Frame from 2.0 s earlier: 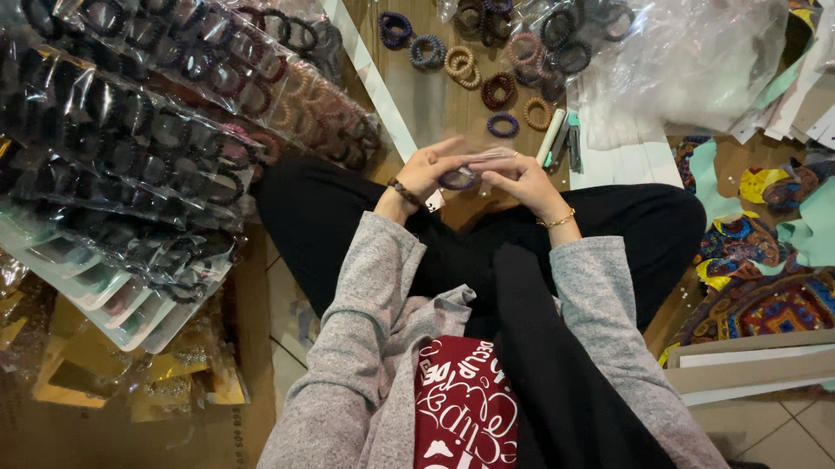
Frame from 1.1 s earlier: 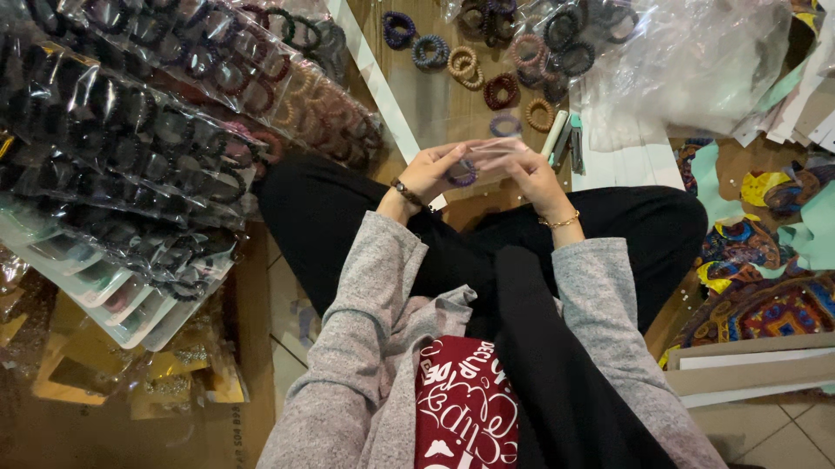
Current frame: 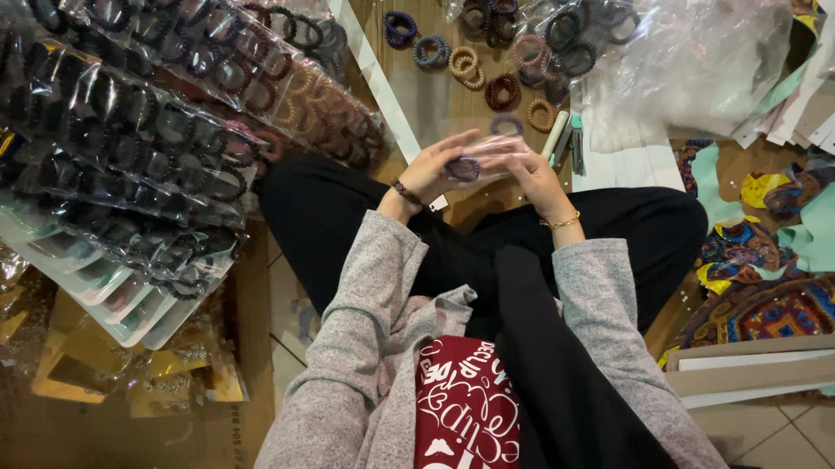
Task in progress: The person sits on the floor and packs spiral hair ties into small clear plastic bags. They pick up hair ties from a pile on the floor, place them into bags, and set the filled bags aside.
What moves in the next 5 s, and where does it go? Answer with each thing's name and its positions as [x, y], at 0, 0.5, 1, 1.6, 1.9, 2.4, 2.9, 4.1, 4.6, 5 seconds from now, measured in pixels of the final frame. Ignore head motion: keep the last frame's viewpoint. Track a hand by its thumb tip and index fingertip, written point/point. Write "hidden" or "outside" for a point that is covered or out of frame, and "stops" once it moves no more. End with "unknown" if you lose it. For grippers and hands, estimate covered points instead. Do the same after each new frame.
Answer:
small clear plastic bag: [484, 156] [487, 155] [485, 157] [472, 148] [476, 148] [480, 147] [488, 152] [487, 156] [487, 156] [478, 139]
purple spiral hair tie: [462, 169] [461, 176] [461, 179] [446, 162] [449, 163] [456, 161] [462, 168] [463, 173] [465, 173] [459, 157]
purple spiral hair tie: [506, 126] [506, 126] [506, 126] [510, 127] [515, 131] [532, 127] [515, 135] [463, 145] [463, 143] [450, 130]
left hand: [466, 150]/[476, 131] [469, 153]/[479, 138] [476, 159]/[484, 146] [455, 140]/[455, 129] [465, 141]/[463, 131] [463, 139]/[467, 124] [472, 148]/[478, 134] [479, 152]/[482, 151] [480, 153]/[485, 148] [468, 135]/[473, 126]
right hand: [497, 159]/[480, 167] [493, 155]/[482, 180] [493, 176]/[477, 178] [517, 131]/[525, 126] [518, 129]/[526, 126] [545, 128]/[551, 131] [527, 135]/[533, 137] [504, 158]/[487, 142] [506, 153]/[483, 136] [539, 133]/[524, 114]

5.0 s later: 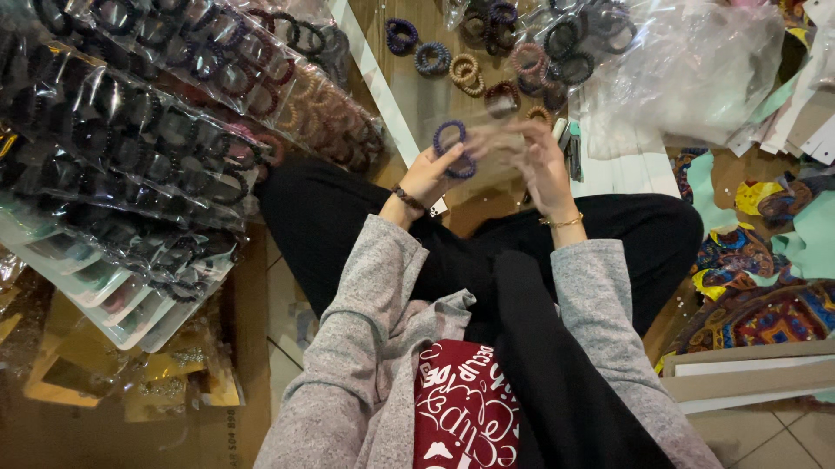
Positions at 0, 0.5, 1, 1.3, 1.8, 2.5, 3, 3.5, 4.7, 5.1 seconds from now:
small clear plastic bag: [478, 146] [478, 149] [478, 171] [474, 171] [478, 173] [487, 184] [487, 184] [485, 178] [502, 169] [542, 95]
purple spiral hair tie: [459, 163] [473, 163] [489, 179] [482, 179] [490, 185] [497, 191] [501, 188] [497, 181] [513, 169] [555, 101]
purple spiral hair tie: [450, 137] [464, 142] [466, 171] [461, 169] [464, 172] [473, 191] [477, 187] [474, 179] [491, 168] [531, 91]
left hand: [468, 142]/[473, 133] [474, 140]/[483, 133] [490, 191]/[484, 164] [481, 183]/[480, 164] [493, 184]/[489, 168] [484, 172]/[487, 166] [482, 161]/[485, 167] [470, 150]/[481, 146] [479, 142]/[493, 133] [451, 129]/[446, 118]
right hand: [538, 141]/[523, 122] [490, 158]/[490, 160] [497, 167]/[503, 164] [489, 167]/[494, 165] [495, 167]/[501, 169] [504, 177]/[507, 176] [507, 170]/[509, 171] [505, 161]/[507, 162] [516, 147]/[517, 142] [573, 80]/[577, 77]

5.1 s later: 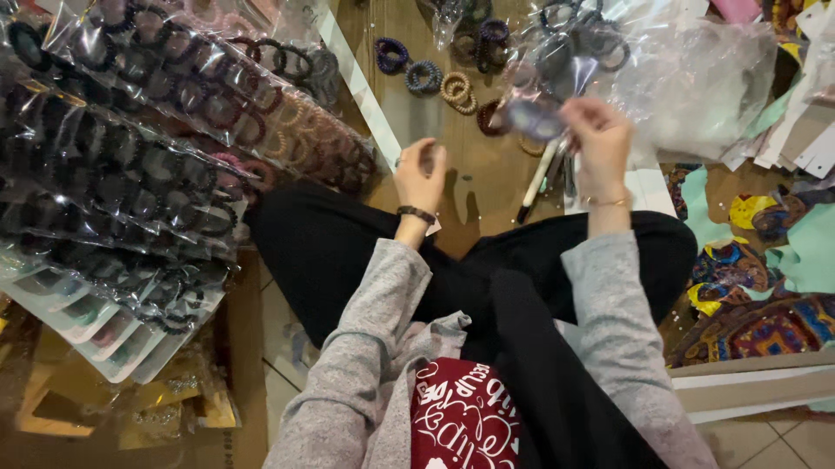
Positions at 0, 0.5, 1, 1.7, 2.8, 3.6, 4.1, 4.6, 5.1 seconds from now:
small clear plastic bag: [532, 117] [579, 47] stops
purple spiral hair tie: [545, 124] [582, 63] stops
purple spiral hair tie: [521, 115] [576, 33] stops
small clear plastic bag: hidden [423, 129] [419, 133] [489, 203] [447, 164] [449, 151] [423, 139] [390, 130] [395, 124]
brown spiral hair tie: [493, 117] [493, 117] [493, 117] [493, 117] [493, 117] [499, 127] [511, 125] [466, 158] [464, 151]
left hand: [441, 152]/[436, 141] [450, 175]/[425, 142] [410, 166]/[409, 139] [474, 204]/[485, 195] [446, 163]/[443, 158] [445, 161]/[441, 152] [431, 152]/[425, 148] [393, 137]/[393, 135] [382, 132]/[386, 132]
right hand: [562, 106]/[567, 103] [611, 61]/[648, 30] [506, 172]/[506, 164] [508, 185]/[510, 175] [534, 162]/[539, 148] [501, 145]/[499, 135] [506, 141]/[506, 136] [493, 158]/[478, 153] [494, 120]/[482, 116]

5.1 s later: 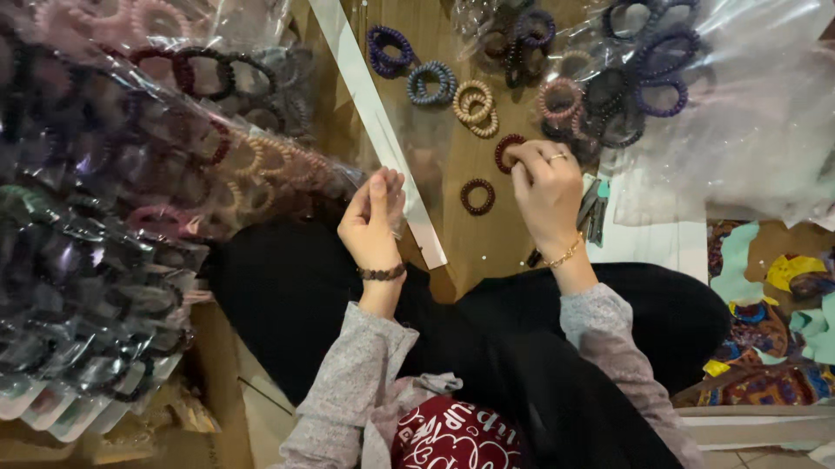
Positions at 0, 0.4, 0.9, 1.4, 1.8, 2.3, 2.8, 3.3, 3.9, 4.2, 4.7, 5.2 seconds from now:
small clear plastic bag: [395, 163] [402, 159] [402, 158] [400, 157] [401, 156] [402, 156] [403, 156] [402, 157] [410, 159] [405, 163] [445, 202] [494, 265]
brown spiral hair tie: hidden [536, 69] [539, 61] [550, 58] [540, 81] [476, 195] [477, 197] [475, 199] [475, 199] [475, 199] [524, 228] [527, 255]
left hand: [378, 178]/[383, 171] [384, 177]/[395, 171] [385, 177]/[395, 171] [386, 178]/[395, 172] [387, 176]/[397, 171] [387, 174]/[395, 169] [388, 173]/[396, 169] [387, 174]/[395, 169] [389, 176]/[396, 171] [389, 176]/[395, 170] [452, 204]/[448, 190] [485, 270]/[487, 256]
right hand: [524, 158]/[508, 154] [519, 96]/[517, 86] [526, 93]/[525, 80] [558, 81]/[566, 54] [552, 96]/[547, 70] [494, 194]/[488, 190] [498, 193]/[492, 183] [515, 171]/[508, 159] [539, 142]/[533, 129] [496, 194]/[495, 180] [530, 208]/[537, 196] [533, 247]/[538, 242]

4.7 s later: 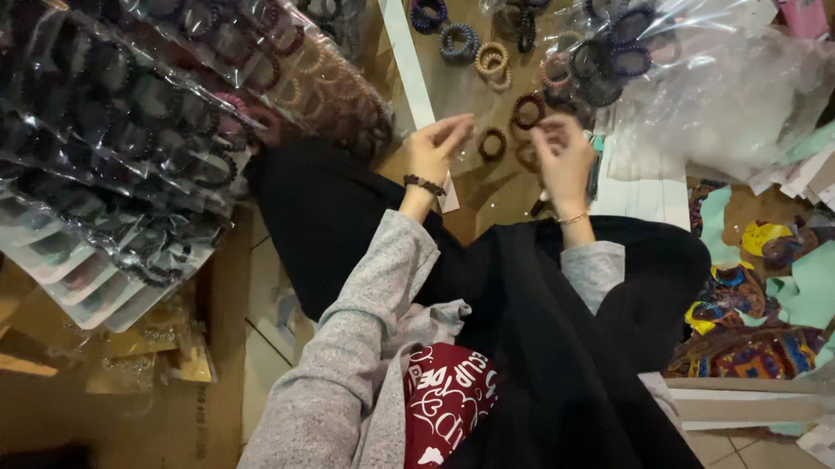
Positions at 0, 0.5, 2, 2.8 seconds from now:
small clear plastic bag: [465, 124] [508, 159] [510, 175] [457, 132]
brown spiral hair tie: [530, 155] [537, 145] [491, 186] [438, 146]
left hand: [471, 122]/[468, 115] [500, 169]/[501, 158] [497, 168]/[505, 159] [437, 128]/[445, 119]
right hand: [536, 132]/[542, 122] [542, 135]/[547, 123] [519, 187]/[502, 171] [511, 151]/[510, 145]

